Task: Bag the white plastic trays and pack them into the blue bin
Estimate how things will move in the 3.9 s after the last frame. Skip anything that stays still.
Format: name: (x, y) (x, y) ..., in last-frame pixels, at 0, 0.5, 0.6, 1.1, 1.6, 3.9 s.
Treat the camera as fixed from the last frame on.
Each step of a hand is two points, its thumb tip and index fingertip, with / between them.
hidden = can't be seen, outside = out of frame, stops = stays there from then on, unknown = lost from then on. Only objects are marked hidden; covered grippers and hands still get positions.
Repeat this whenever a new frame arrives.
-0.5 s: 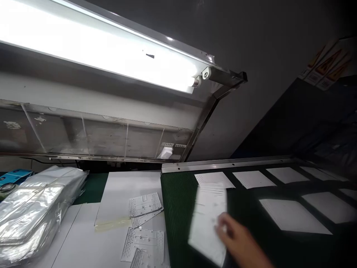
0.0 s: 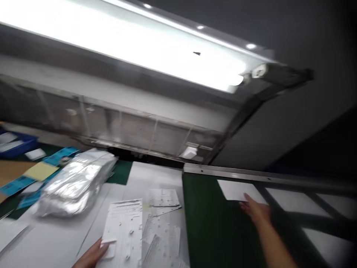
white plastic tray: (158, 265) outside outside outside outside hidden
white plastic tray: (241, 191) outside outside outside outside (72, 234)

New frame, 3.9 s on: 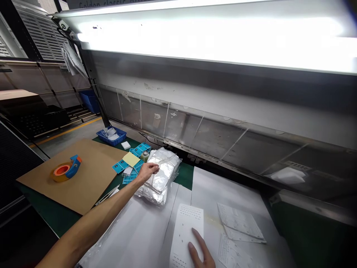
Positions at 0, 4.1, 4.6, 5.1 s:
white plastic tray: (187, 237) (142, 253) (142, 251) (129, 246)
clear plastic bag: (160, 173) (138, 256) (140, 254) (127, 249)
white plastic tray: (240, 261) (240, 261) (240, 261) outside
right hand: (195, 238)/(194, 229) (161, 245)/(160, 237) (161, 241)/(160, 230) (237, 267)/(243, 264)

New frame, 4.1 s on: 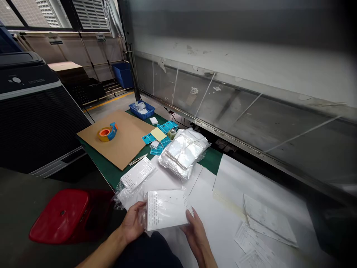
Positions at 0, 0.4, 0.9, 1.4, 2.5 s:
white plastic tray: (167, 209) (167, 208) (157, 201) (148, 194) (148, 194)
clear plastic bag: (164, 210) (165, 209) (155, 202) (146, 195) (146, 195)
white plastic tray: (258, 260) (258, 260) outside (243, 251) (184, 211)
white plastic tray: (251, 241) (251, 241) (251, 241) (251, 241) (228, 244)
right hand: (189, 210)/(186, 203) (189, 207)/(187, 199) (259, 255)/(266, 254) (253, 264)/(253, 265) (239, 239)/(239, 243)

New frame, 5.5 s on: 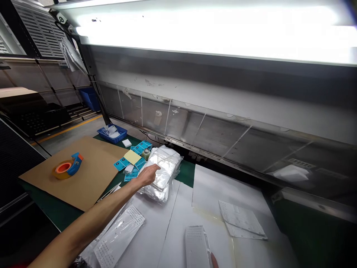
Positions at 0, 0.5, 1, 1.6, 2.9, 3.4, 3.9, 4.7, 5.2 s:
white plastic tray: hidden hidden (187, 235) (173, 234) hidden outside outside (151, 266) outside
clear plastic bag: (162, 170) (159, 170) (161, 190) (169, 230) (180, 213) (181, 240) (134, 251) (150, 256) outside
left hand: (156, 171)/(161, 169) (157, 160)/(161, 161) (172, 192)/(171, 198) (171, 243)/(166, 253) (157, 225)/(163, 217) (147, 250)/(156, 242) (138, 265)/(146, 253) outside/(141, 254) outside

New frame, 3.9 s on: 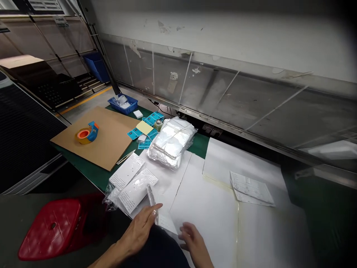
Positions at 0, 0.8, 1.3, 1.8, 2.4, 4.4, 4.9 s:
white plastic tray: (158, 214) (167, 211) (167, 238) (170, 226) (164, 211) hidden (132, 173)
clear plastic bag: (152, 199) (166, 205) (168, 232) (160, 220) (162, 210) hidden (131, 174)
white plastic tray: hidden hidden hidden hidden hidden (235, 199) (214, 201)
white plastic tray: outside outside outside outside outside outside (332, 242)
left hand: (157, 209)/(163, 203) (152, 215)/(159, 203) (165, 257)/(169, 214) (157, 210)/(165, 215) (147, 210)/(155, 204) unknown
right hand: (185, 224)/(184, 222) (191, 219)/(190, 226) unknown

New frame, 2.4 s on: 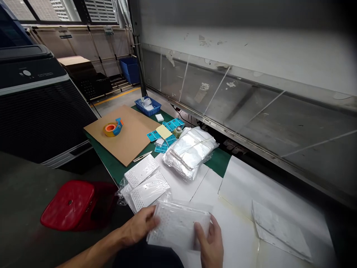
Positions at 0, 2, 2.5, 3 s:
white plastic tray: (180, 226) hidden (151, 176) (151, 176)
clear plastic bag: (177, 224) hidden (149, 177) (149, 177)
white plastic tray: hidden (264, 238) (237, 233) (210, 228)
right hand: (199, 220)/(209, 213) outside unknown

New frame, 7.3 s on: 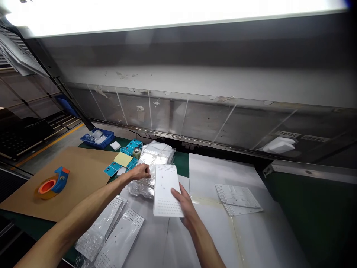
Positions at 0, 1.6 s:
white plastic tray: (168, 191) (190, 254)
clear plastic bag: (152, 165) (177, 246)
left hand: (152, 174)/(149, 174) (177, 262)/outside
right hand: (174, 191)/(176, 183) outside

